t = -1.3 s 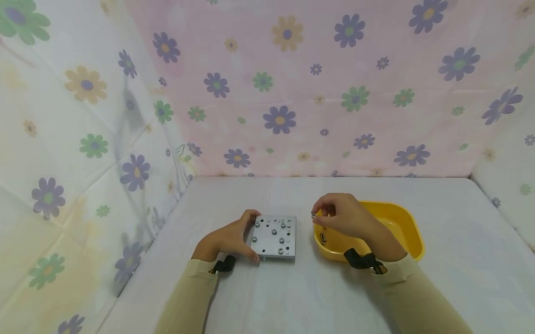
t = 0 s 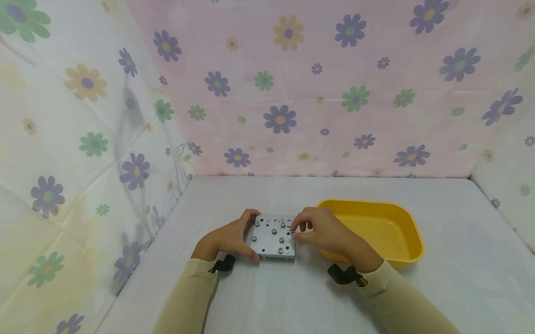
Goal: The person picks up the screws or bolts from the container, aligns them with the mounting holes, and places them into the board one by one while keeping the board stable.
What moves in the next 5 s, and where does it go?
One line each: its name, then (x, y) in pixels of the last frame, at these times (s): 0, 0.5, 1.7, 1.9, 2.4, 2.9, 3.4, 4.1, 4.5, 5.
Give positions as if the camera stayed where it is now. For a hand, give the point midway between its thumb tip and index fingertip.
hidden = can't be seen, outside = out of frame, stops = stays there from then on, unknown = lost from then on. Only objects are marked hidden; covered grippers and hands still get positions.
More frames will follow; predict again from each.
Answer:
short silver bolt: (293, 233) (289, 238) (287, 243) stops
right hand: (286, 235) (281, 239) (281, 243) stops

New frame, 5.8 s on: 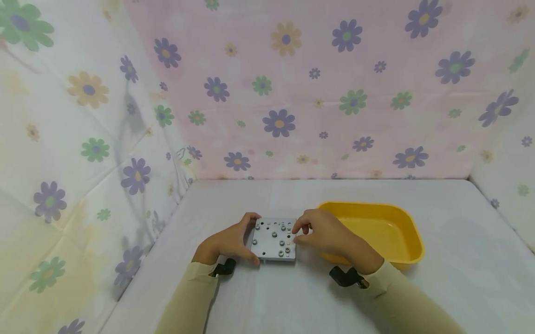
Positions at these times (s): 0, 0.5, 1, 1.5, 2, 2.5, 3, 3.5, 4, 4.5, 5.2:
right hand: (288, 238) (300, 233) (314, 228) (319, 222) (322, 219) (325, 216) (328, 217) (327, 220) (326, 224) (325, 227) (325, 231)

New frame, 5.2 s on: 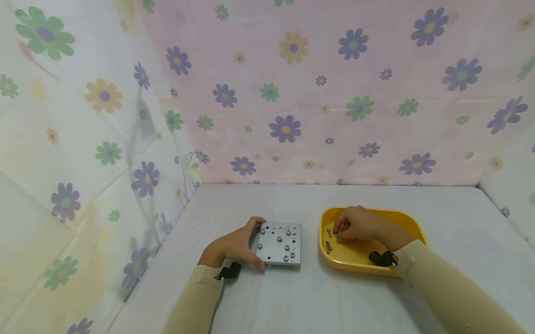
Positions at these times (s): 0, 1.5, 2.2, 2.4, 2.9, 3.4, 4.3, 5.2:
thin silver bolt: (336, 234) (338, 230) (338, 221) (337, 220) (338, 212) (337, 213) (326, 215) (311, 224)
right hand: (330, 236) (331, 228) (331, 219) (331, 217) (332, 210) (331, 211) (322, 214) (306, 224)

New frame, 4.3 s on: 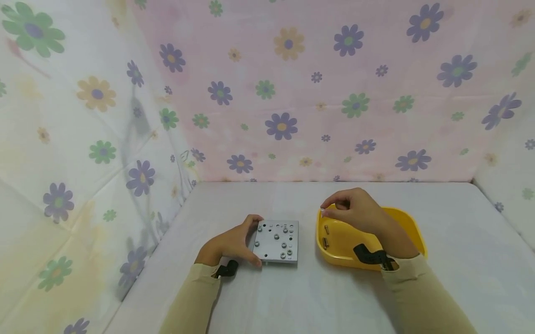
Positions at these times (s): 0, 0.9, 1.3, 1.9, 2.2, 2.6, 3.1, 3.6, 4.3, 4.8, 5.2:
thin silver bolt: (322, 212) (307, 222) (296, 223) (285, 222) (280, 228) (276, 232) (272, 234) (268, 241) (266, 249) stops
right hand: (318, 211) (302, 222) (291, 224) (280, 223) (276, 230) (271, 232) (267, 235) (263, 240) (259, 249) stops

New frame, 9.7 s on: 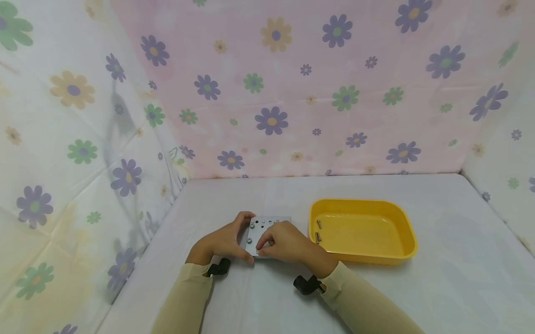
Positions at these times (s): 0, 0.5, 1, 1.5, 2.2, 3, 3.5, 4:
right hand: (253, 252) (253, 252) (254, 252) (257, 247) (270, 237) (293, 225) (306, 220) (315, 219)

